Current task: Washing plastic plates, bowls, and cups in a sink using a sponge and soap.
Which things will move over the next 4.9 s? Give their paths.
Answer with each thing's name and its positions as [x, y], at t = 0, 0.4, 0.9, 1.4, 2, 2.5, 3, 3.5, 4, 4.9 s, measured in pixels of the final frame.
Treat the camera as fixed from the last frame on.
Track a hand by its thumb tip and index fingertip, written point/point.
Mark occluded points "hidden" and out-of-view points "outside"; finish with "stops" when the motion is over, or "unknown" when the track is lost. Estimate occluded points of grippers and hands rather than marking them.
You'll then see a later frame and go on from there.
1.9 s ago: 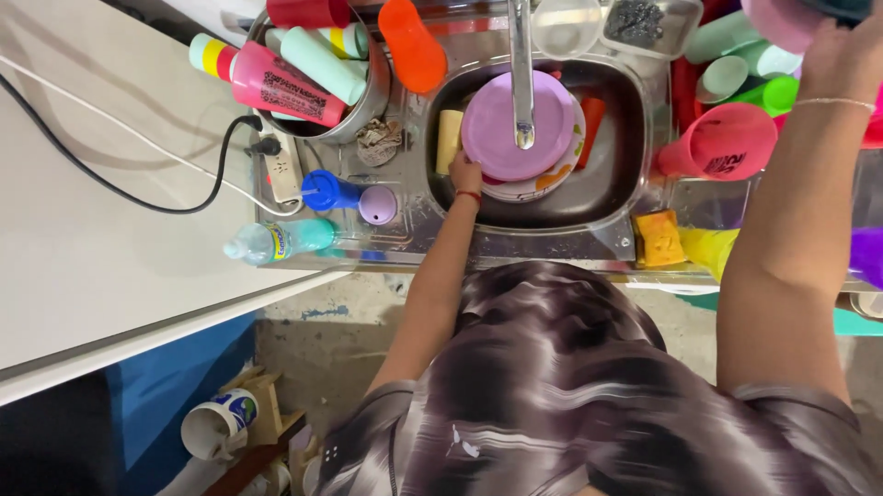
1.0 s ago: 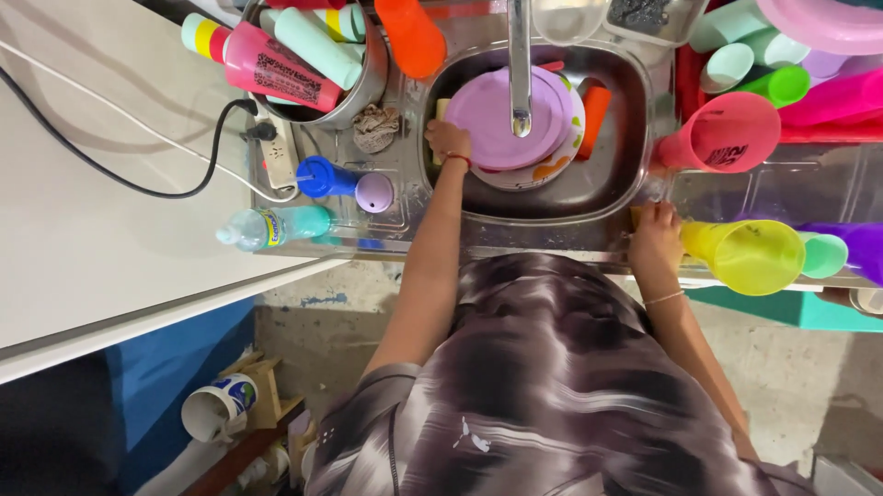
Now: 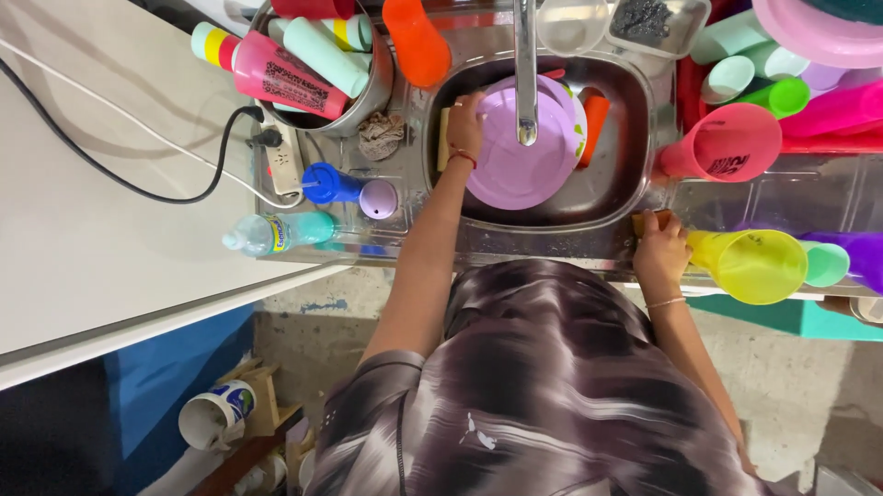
lilac plastic plate: [517, 147] [516, 157] [540, 161] [535, 144] [523, 146] [543, 147] [524, 126] [476, 153] [566, 138] outside
yellow and green sponge: [646, 223] [642, 224] [641, 222] [618, 202] [538, 105] [497, 130] [575, 182] [621, 205] [623, 196] [618, 202]
left hand: [483, 113]/[488, 95] [487, 120]/[489, 104] [503, 133]/[494, 124] [507, 127]/[501, 114] [474, 140]/[474, 129] [474, 144]/[472, 136] [490, 125]/[469, 104] [492, 181]/[498, 169] [561, 189]/[579, 181] [787, 39]/[832, 29]
right hand: [647, 237]/[648, 212] [643, 237]/[647, 212] [638, 237]/[645, 211] [617, 210]/[630, 188] [520, 107]/[527, 93] [497, 121]/[489, 119] [580, 181]/[577, 167] [622, 195]/[630, 181] [630, 177]/[620, 173] [610, 218]/[609, 190]

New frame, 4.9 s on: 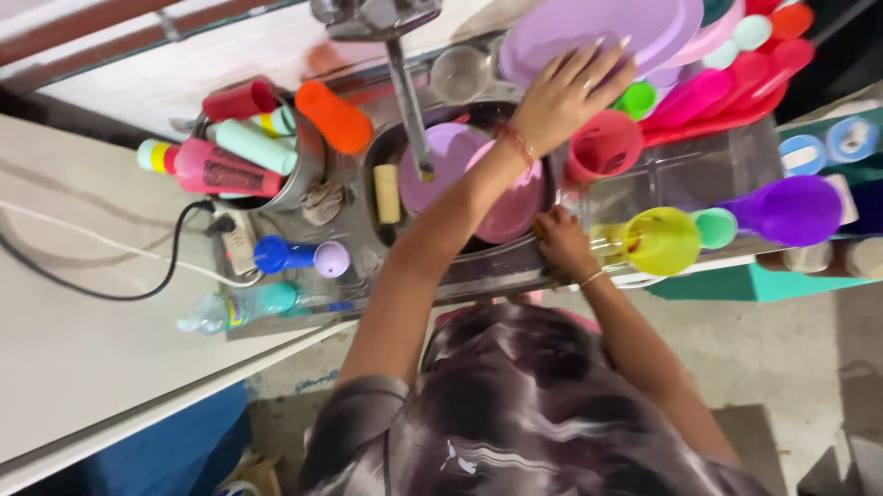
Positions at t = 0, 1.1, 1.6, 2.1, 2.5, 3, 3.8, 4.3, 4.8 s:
lilac plastic plate: [600, 37] [673, 7] [690, 1] [649, 60] [649, 60] hidden hidden hidden hidden
pink plastic plate: [506, 193] [506, 193] [506, 193] [501, 197] [497, 199] [499, 198] [464, 167] [483, 197] [466, 196]
yellow and green sponge: [544, 227] [553, 229] [551, 230] [528, 230] [507, 233] [537, 269] [506, 210] [438, 174] [441, 164]
left hand: [604, 75]/[630, 63] [651, 67]/[698, 40] [657, 65]/[707, 45] [471, 208]/[455, 184] [453, 197]/[446, 184] [456, 188]/[450, 186] [427, 178]/[413, 162] [432, 183]/[435, 179] [423, 190]/[421, 185]
right hand: [544, 243]/[536, 218] [554, 251]/[546, 223] [549, 249]/[542, 219] [520, 237]/[527, 207] [503, 238]/[513, 211] [538, 280]/[526, 270] [518, 223]/[511, 203] [441, 176]/[436, 173] [444, 162]/[445, 158]

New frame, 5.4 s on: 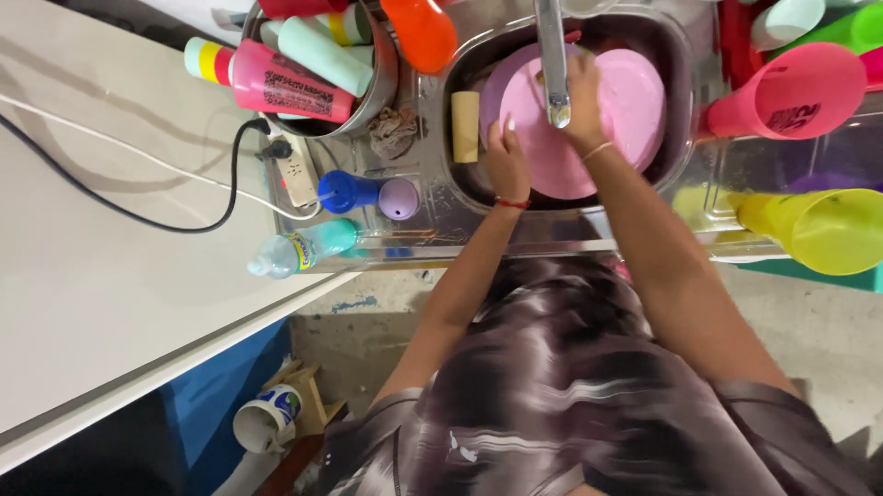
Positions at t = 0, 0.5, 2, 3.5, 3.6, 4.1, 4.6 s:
pink plastic plate: [557, 128] [542, 123] [565, 129] [598, 120] [609, 124] outside outside
yellow and green sponge: [573, 69] [526, 173] [708, 205] stops
left hand: [504, 130]/[508, 117] [489, 125]/[488, 115] [535, 149]/[507, 129] [524, 144]/[533, 139] [536, 148]/[543, 148] [514, 177]/[520, 173] [559, 158]/[551, 141]
right hand: [544, 82]/[543, 89] [529, 176]/[522, 163] [633, 168]/[654, 152] [604, 161]/[594, 144] [611, 158]/[604, 145] outside outside

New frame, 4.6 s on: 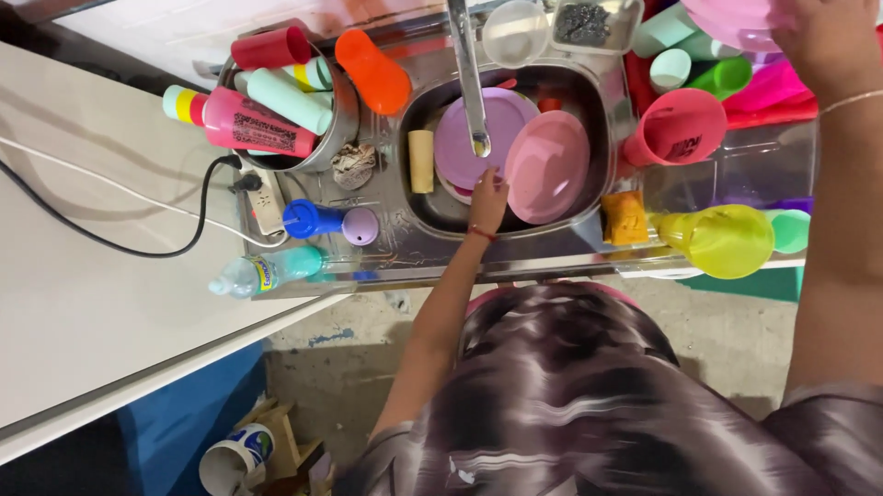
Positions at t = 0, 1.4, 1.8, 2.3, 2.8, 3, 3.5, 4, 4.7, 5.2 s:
pink plastic plate: [756, 11] [722, 4] stops
yellow and green sponge: [625, 218] [580, 171] [547, 185] [533, 196] [540, 195] [542, 191] [567, 185] [565, 174] [564, 184] [568, 176]
turquoise dish soap bottle: [266, 271] [280, 257] [365, 213] [431, 162] [429, 175] [412, 196] [292, 270] [280, 272] [282, 242] [282, 242]
left hand: [507, 182]/[501, 168] [307, 246]/[256, 263] [392, 195]/[404, 180] [487, 160]/[496, 142] [473, 149]/[485, 141] [421, 168]/[445, 155] [337, 246]/[285, 271] [316, 252]/[276, 281] [364, 238]/[359, 236] [437, 161]/[421, 140]
right hand: [772, 22]/[772, 15] [575, 167]/[581, 146] [547, 146]/[544, 161] [529, 162]/[504, 169] [536, 162]/[510, 166] [545, 156]/[508, 170] [578, 164]/[551, 166] [564, 157]/[560, 162] [557, 167]/[559, 159] [558, 160]/[570, 156]

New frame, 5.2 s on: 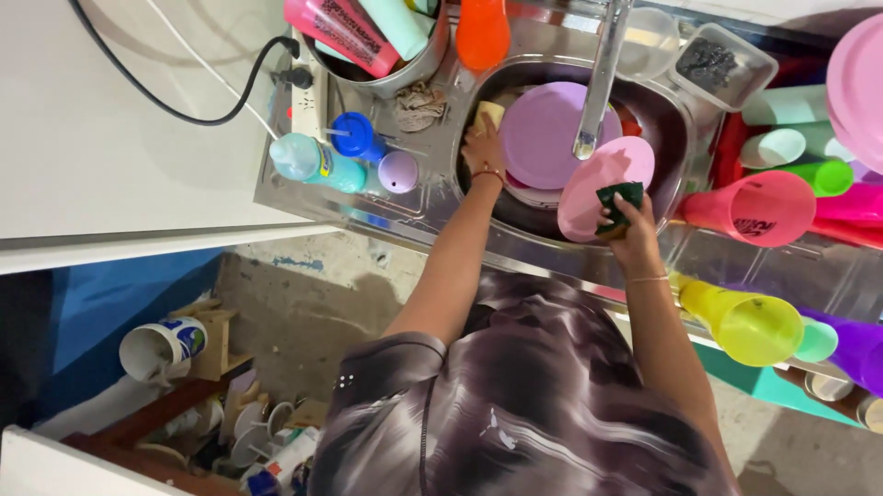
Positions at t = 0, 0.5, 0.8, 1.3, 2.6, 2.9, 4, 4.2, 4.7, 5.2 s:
yellow and green sponge: [620, 208] [609, 156] [591, 167] hidden hidden hidden hidden hidden hidden [597, 114]
pale yellow plastic cup: [486, 124] [573, 171] [581, 178] [574, 183] [611, 141] [611, 138] [633, 159] [631, 160] [619, 156] [557, 165]
left hand: [487, 136]/[480, 109] [572, 193]/[570, 142] [569, 192]/[580, 156] [570, 194]/[574, 164] [698, 364]/[700, 365] [695, 286]/[697, 301] [562, 124]/[561, 131] [555, 123]/[547, 130] [586, 146]/[588, 139] [556, 140]/[568, 139]
right hand: [617, 188]/[631, 189] [608, 153]/[618, 140] [593, 144]/[596, 169] [577, 127]/[576, 154] [630, 83]/[623, 118] [633, 78]/[627, 114] [677, 96]/[673, 130] [674, 99]/[670, 131] [654, 92]/[650, 126] [577, 110]/[586, 102]

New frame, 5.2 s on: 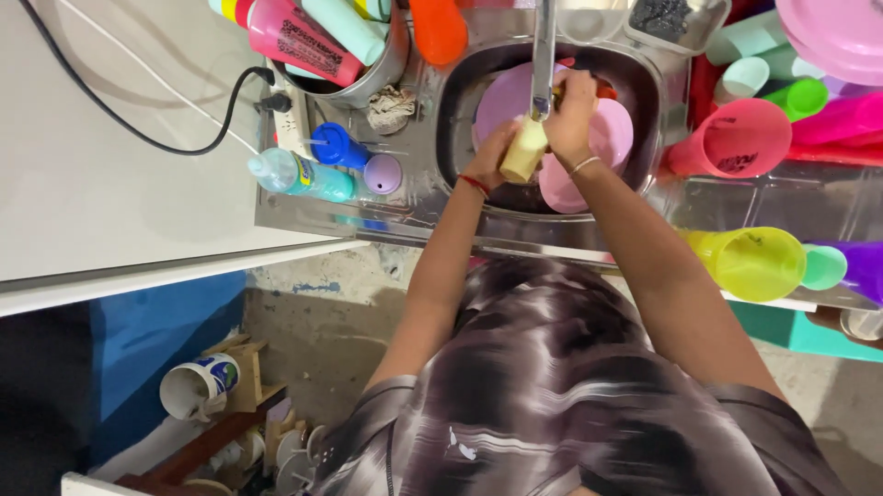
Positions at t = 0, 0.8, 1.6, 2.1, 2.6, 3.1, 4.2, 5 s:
yellow and green sponge: [559, 94] [571, 106] [663, 235] [650, 222] stops
pale yellow plastic cup: [524, 149] [541, 162] [542, 135] [498, 120] [543, 129] [526, 129] [522, 173] outside
left hand: [531, 129]/[544, 126] [537, 124]/[543, 124] [546, 117]/[529, 100] [498, 120]/[516, 116] [529, 139]/[524, 103] [525, 130]/[513, 107] [494, 174]/[491, 150] [470, 203]/[474, 190]
right hand: [546, 95]/[552, 86] [540, 116]/[553, 106] [633, 205]/[638, 202] [493, 140]/[507, 109] [513, 162]/[534, 125] [510, 129]/[529, 108] [520, 176]/[535, 144] outside

